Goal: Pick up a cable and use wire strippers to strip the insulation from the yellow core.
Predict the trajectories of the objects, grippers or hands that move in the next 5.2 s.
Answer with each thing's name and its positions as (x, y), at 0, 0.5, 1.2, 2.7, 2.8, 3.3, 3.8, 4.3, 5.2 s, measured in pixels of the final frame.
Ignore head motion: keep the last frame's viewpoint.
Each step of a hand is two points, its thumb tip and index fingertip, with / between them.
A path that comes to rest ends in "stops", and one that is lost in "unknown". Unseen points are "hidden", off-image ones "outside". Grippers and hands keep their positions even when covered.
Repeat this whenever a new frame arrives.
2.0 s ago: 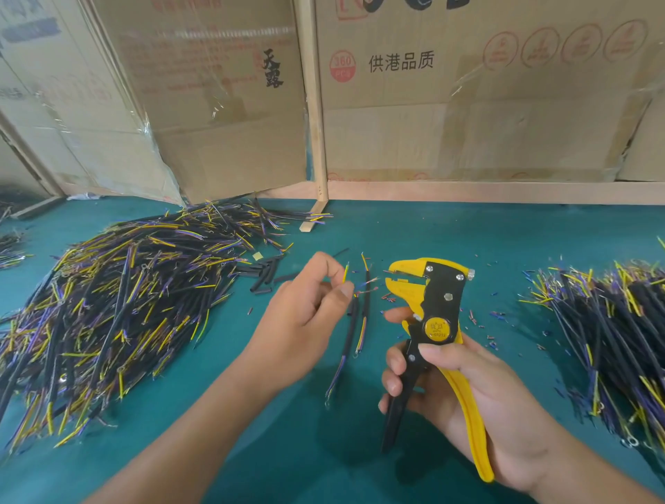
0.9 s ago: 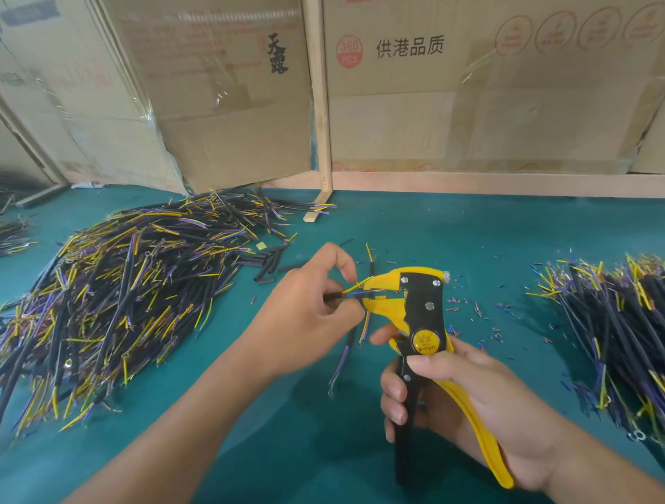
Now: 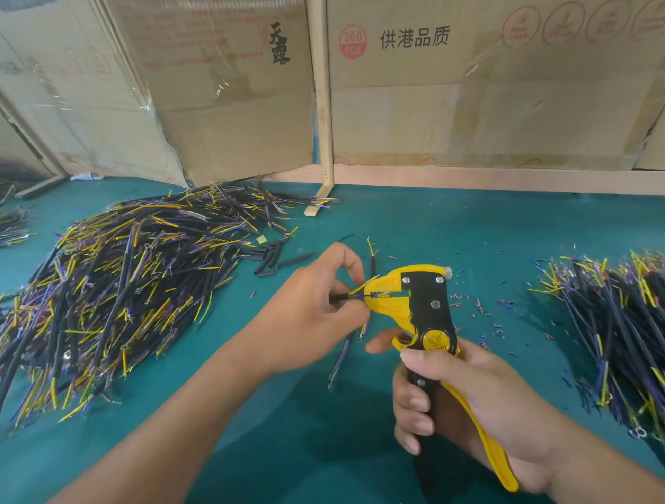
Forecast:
yellow and black wire stripper: (435, 342) (443, 331) (424, 333) (425, 335) (425, 335) stops
black cable with colored cores: (338, 298) (340, 300) (330, 320) hidden hidden hidden hidden hidden hidden
black cable with yellow and purple cores: hidden hidden hidden hidden hidden hidden hidden (321, 245) (349, 228)
left hand: (356, 303)/(359, 284) (352, 316)/(364, 286) (359, 279)/(370, 305) (401, 224)/(391, 227) (314, 245)/(308, 240) (209, 267)/(219, 260) (217, 184)/(230, 177) (313, 254)/(323, 252) (341, 253)/(349, 241)
right hand: (394, 357)/(363, 353) (391, 340)/(402, 369) (403, 344)/(367, 353) (406, 342)/(382, 352) (405, 339)/(381, 352) (398, 343)/(372, 355) (398, 339)/(372, 357) (402, 340)/(373, 356) (399, 348)/(369, 357)

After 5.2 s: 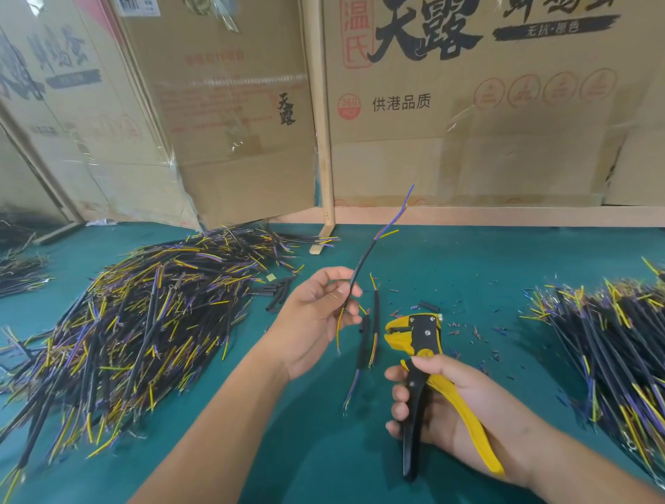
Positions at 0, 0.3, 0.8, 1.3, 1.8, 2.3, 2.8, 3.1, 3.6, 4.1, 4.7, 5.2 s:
yellow and black wire stripper: (425, 356) (425, 356) (428, 354) (426, 356) (425, 358) (424, 357) (423, 357) (423, 357) (423, 357) (423, 356) (425, 355) (448, 340)
black cable with yellow and purple cores: (359, 267) (353, 263) (354, 280) (333, 295) (291, 332) stops
black cable with colored cores: hidden hidden hidden hidden hidden (337, 295) (383, 300) (371, 298) (342, 271) (358, 285) (359, 282) (368, 298)
left hand: (349, 288)/(356, 277) (355, 284)/(364, 263) (365, 285)/(360, 289) (344, 308)/(325, 308) (238, 314)/(217, 314) (338, 302)/(330, 309) (387, 321)/(385, 328) (385, 295)/(392, 319) (344, 283)/(362, 274) (360, 289)/(376, 304) (364, 277)/(385, 281) (370, 295)/(382, 301)
right hand: (407, 372)/(380, 384) (407, 371)/(378, 383) (403, 370)/(380, 374) (403, 378)/(377, 377) (406, 378)/(378, 379) (406, 378)/(379, 380) (413, 382)/(379, 382) (411, 380)/(378, 383) (407, 379)/(378, 382) (401, 382)/(378, 385) (405, 374)/(380, 381) (429, 353)/(395, 353)

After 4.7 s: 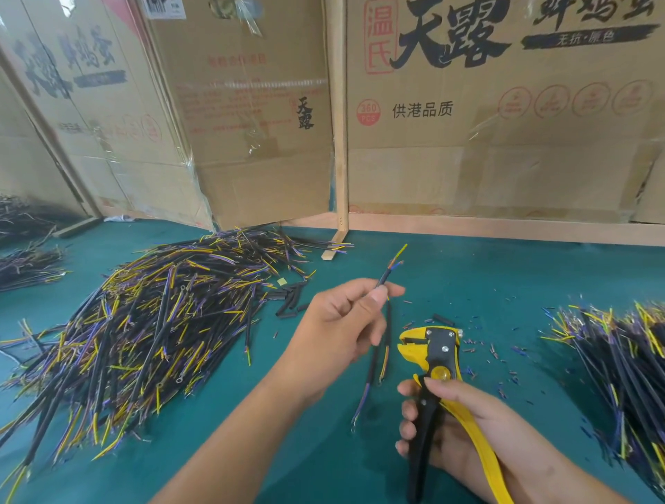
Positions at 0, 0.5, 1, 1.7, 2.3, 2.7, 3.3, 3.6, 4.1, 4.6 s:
yellow and black wire stripper: (441, 375) (468, 362) (467, 366) (503, 360) (501, 367) (504, 364) (503, 365) (497, 367) stops
black cable with colored cores: (374, 294) (382, 311) (384, 317) (426, 359) (426, 355) (404, 345) (407, 352) (404, 353) (402, 350) (419, 360)
left hand: (380, 290)/(402, 295) (384, 308)/(398, 316) (389, 318)/(399, 324) (438, 358)/(442, 372) (433, 347)/(449, 363) (420, 341)/(425, 351) (426, 351)/(424, 361) (423, 356)/(420, 360) (422, 353)/(421, 350) (432, 358)/(428, 356)
right hand: (419, 394)/(391, 399) (448, 376)/(410, 371) (450, 387)/(408, 376) (455, 351)/(457, 367) (463, 354)/(451, 363) (458, 355)/(460, 371) (457, 354)/(451, 366) (446, 365)/(451, 376) (450, 358)/(460, 375) (448, 361)/(448, 373)

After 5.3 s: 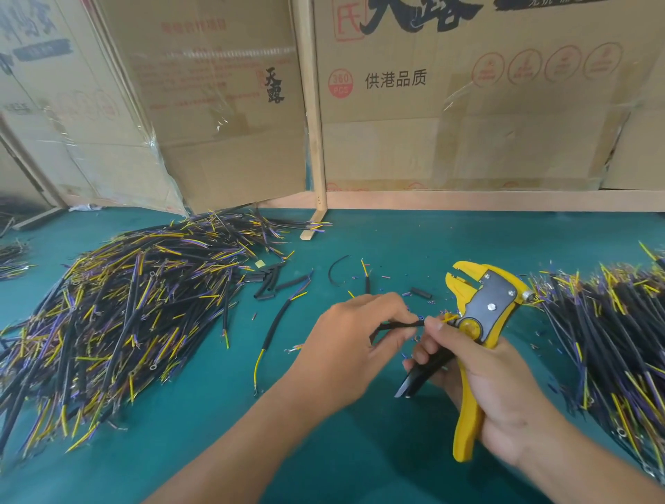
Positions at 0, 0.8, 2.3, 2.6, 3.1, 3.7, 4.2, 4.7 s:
yellow and black wire stripper: (470, 329) (471, 326) (456, 336) (461, 330) (463, 330) (438, 327) (442, 336) (440, 342)
black cable with colored cores: (388, 326) (369, 312) (399, 326) (382, 330) (373, 331) (341, 293) (352, 300) (350, 306)
left hand: (408, 326)/(406, 325) (393, 317)/(389, 316) (411, 327)/(409, 340) (406, 335)/(396, 323) (409, 332)/(395, 349) (364, 291)/(372, 290) (374, 294)/(377, 302) (374, 297)/(381, 300)
right hand: (423, 327)/(423, 340) (426, 330)/(429, 335) (411, 343)/(410, 348) (417, 335)/(416, 342) (423, 335)/(418, 337) (414, 333)/(386, 305) (411, 368)/(395, 363) (404, 369)/(398, 369)

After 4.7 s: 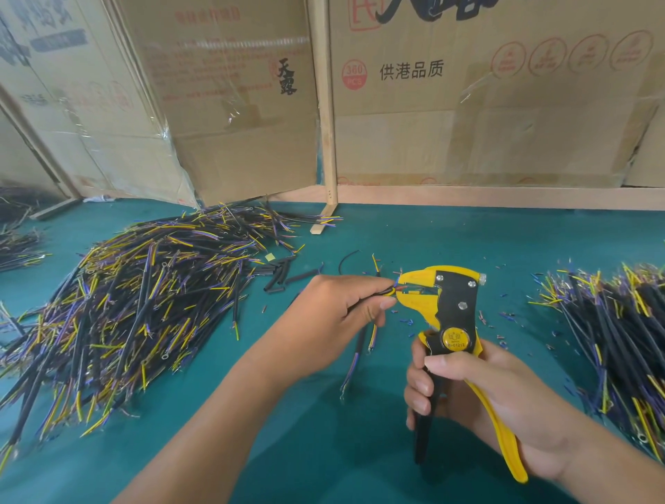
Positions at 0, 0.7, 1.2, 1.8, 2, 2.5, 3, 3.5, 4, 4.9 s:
yellow and black wire stripper: (455, 340) (472, 335) (461, 332) (454, 344) (455, 346) (455, 357) (457, 355) (457, 359) (460, 357) (475, 315)
left hand: (387, 292)/(394, 296) (387, 292)/(392, 298) (373, 283)/(379, 291) (388, 300)/(355, 319) (383, 311)/(360, 311) (387, 324)/(378, 293) (391, 324)/(384, 293) (392, 333)/(389, 302) (391, 332)/(390, 306) (387, 293)/(371, 301)
right hand: (418, 366)/(411, 366) (425, 336)/(449, 375) (426, 335)/(424, 357) (425, 358)/(417, 375) (427, 358)/(418, 377) (425, 373)/(422, 390) (427, 370)/(425, 394) (426, 371)/(428, 402) (426, 354)/(438, 406) (455, 305)/(428, 329)

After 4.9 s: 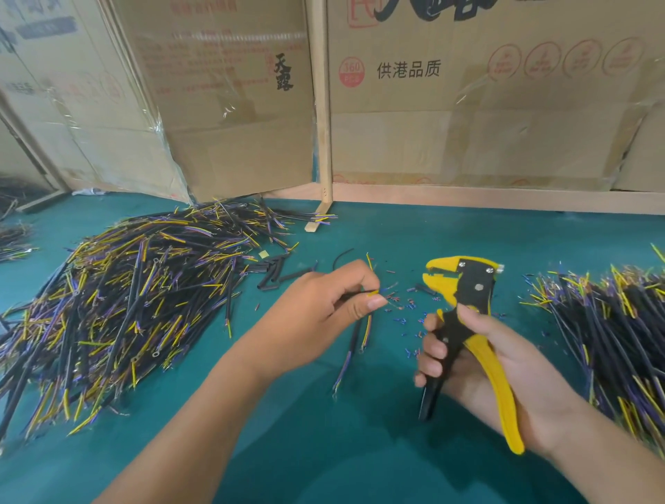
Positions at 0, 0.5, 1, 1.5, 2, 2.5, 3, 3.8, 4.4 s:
yellow and black wire stripper: (468, 315) (451, 324) (459, 337) (458, 319) (449, 317) (449, 316) (449, 316) (446, 324) (461, 319)
black cable with colored cores: (347, 297) (351, 303) (541, 294) hidden hidden hidden hidden hidden hidden
black cable with colored cores: hidden hidden hidden hidden hidden hidden (334, 263) (361, 288) (383, 291)
left hand: (382, 292)/(365, 300) (384, 294)/(380, 304) (552, 258)/(551, 281) (516, 240)/(519, 246) (245, 278)/(235, 285) (250, 278)/(236, 295) (349, 282)/(347, 293) (387, 296)/(378, 309) (376, 300)/(366, 286)
right hand: (449, 305)/(421, 329) (428, 322)/(403, 339) (436, 317)/(426, 326) (428, 316)/(415, 330) (430, 312)/(411, 329) (427, 313)/(409, 330) (427, 313)/(409, 332) (411, 340)/(405, 349) (420, 332)/(421, 338)

